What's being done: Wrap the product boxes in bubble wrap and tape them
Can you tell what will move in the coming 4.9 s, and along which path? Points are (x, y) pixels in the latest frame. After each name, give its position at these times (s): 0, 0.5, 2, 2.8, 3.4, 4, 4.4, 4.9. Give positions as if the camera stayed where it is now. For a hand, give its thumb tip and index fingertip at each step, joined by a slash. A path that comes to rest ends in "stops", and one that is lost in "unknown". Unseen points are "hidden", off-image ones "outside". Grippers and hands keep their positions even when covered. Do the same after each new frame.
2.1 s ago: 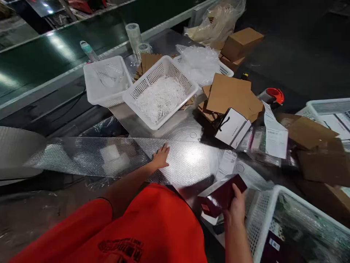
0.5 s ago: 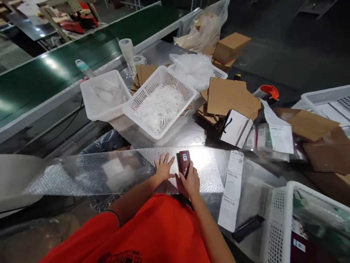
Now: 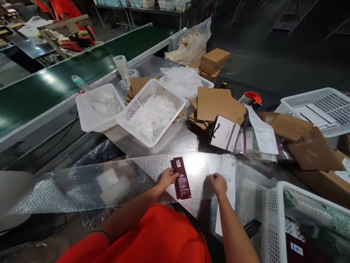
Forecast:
maroon product box: (181, 178) (175, 176) (191, 171) (192, 179) (189, 175) (179, 175) (201, 175) (191, 178)
long bubble wrap strip: (123, 183) (105, 185) (122, 183) (115, 183) (112, 184) (104, 181) (115, 184) (111, 181)
left hand: (179, 173)/(175, 171) (176, 173)/(173, 174) (191, 175)/(188, 175) (188, 176)/(187, 174) (170, 193)/(170, 174) (164, 185)/(166, 171) (174, 185)/(173, 169) (169, 184)/(171, 168)
right hand: (211, 175)/(211, 178) (174, 182)/(170, 176) (188, 179)/(196, 171) (190, 181)/(197, 174) (185, 180)/(192, 172) (175, 179)/(180, 172) (196, 179)/(208, 171) (188, 182)/(191, 174)

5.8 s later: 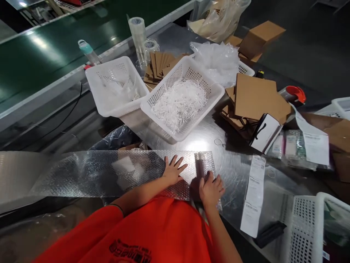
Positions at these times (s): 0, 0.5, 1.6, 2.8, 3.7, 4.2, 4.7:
maroon product box: (206, 178) (194, 174) (222, 177) (226, 183) stops
black utility knife: (270, 235) (270, 235) (270, 235) (270, 231) (203, 162) (220, 247) (272, 235)
left hand: (183, 179)/(188, 165) (178, 177)/(183, 162) (187, 175)/(192, 164) (196, 182)/(201, 172) (195, 172)/(200, 156) (195, 173)/(198, 156) (186, 163)/(187, 151)
right hand: (204, 178)/(210, 173) (193, 179)/(200, 171) (222, 180)/(230, 173) (268, 230)/(281, 236) (206, 169)/(205, 165) (219, 244)/(214, 232) (259, 213)/(262, 207)

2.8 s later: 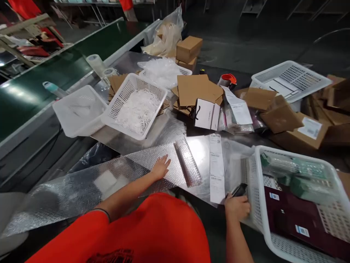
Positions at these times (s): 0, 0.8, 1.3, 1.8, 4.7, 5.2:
maroon product box: (188, 162) (188, 162) (188, 162) (188, 162) (188, 162) (194, 153)
black utility knife: (238, 192) (171, 151) (200, 222) (233, 193) (234, 190) (234, 190)
left hand: (166, 170)/(170, 161) (166, 163)/(167, 148) (166, 163)/(166, 148) (156, 157)/(155, 147) unknown
right hand: (233, 191)/(245, 194) (172, 156)/(173, 154) (195, 219)/(193, 212) (217, 177)/(222, 173) outside unknown

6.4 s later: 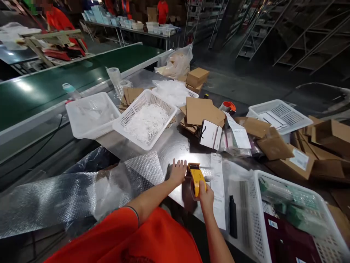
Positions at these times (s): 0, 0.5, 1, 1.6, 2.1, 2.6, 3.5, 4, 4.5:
maroon product box: (186, 170) (190, 172) (189, 163) (188, 159) (190, 161) (190, 161) (188, 157) (183, 172) (193, 186)
yellow tape dispenser: (196, 180) (195, 199) (192, 176) (193, 167) (193, 184) (193, 177) (199, 189) (203, 197) (201, 188)
left hand: (184, 178)/(186, 165) (184, 177)/(190, 164) (181, 164)/(187, 155) (181, 165)/(185, 150) (180, 166)/(184, 153) (180, 165)/(184, 155) (179, 168)/(183, 155) (185, 184)/(184, 176) (201, 207)/(195, 186)
right hand: (200, 179)/(198, 186) (199, 201)/(194, 209) (198, 178)/(193, 186) (197, 166)/(194, 174) (198, 182)/(195, 191) (199, 167)/(199, 172) unknown

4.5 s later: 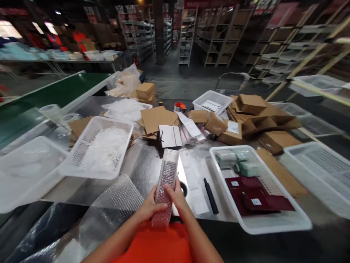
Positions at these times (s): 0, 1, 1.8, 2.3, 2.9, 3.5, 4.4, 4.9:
maroon product box: (165, 188) (315, 194) hidden hidden hidden hidden hidden hidden
maroon product box: (266, 203) (266, 203) hidden hidden (183, 188) (141, 183) (140, 190) (140, 190)
long bubble wrap strip: (98, 219) (98, 219) outside outside (79, 240) (72, 243) (69, 245) (65, 247)
yellow tape dispenser: (183, 190) (183, 190) (183, 190) (183, 190) (183, 190) (183, 190) (176, 181) (178, 173)
left hand: (168, 205)/(165, 187) (171, 198)/(164, 198) (141, 223)/(140, 218) (145, 199)/(137, 188) (137, 193)/(136, 182) (129, 199)/(130, 185) (132, 186)/(132, 186) (139, 185)/(138, 188)
right hand: (169, 182)/(171, 176) (312, 193)/(325, 192) unknown

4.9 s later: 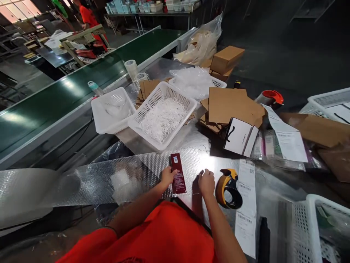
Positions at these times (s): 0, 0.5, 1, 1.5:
right hand: (203, 174)/(204, 172) (188, 171)/(187, 175) (174, 177)/(172, 173) (175, 173)/(180, 170)

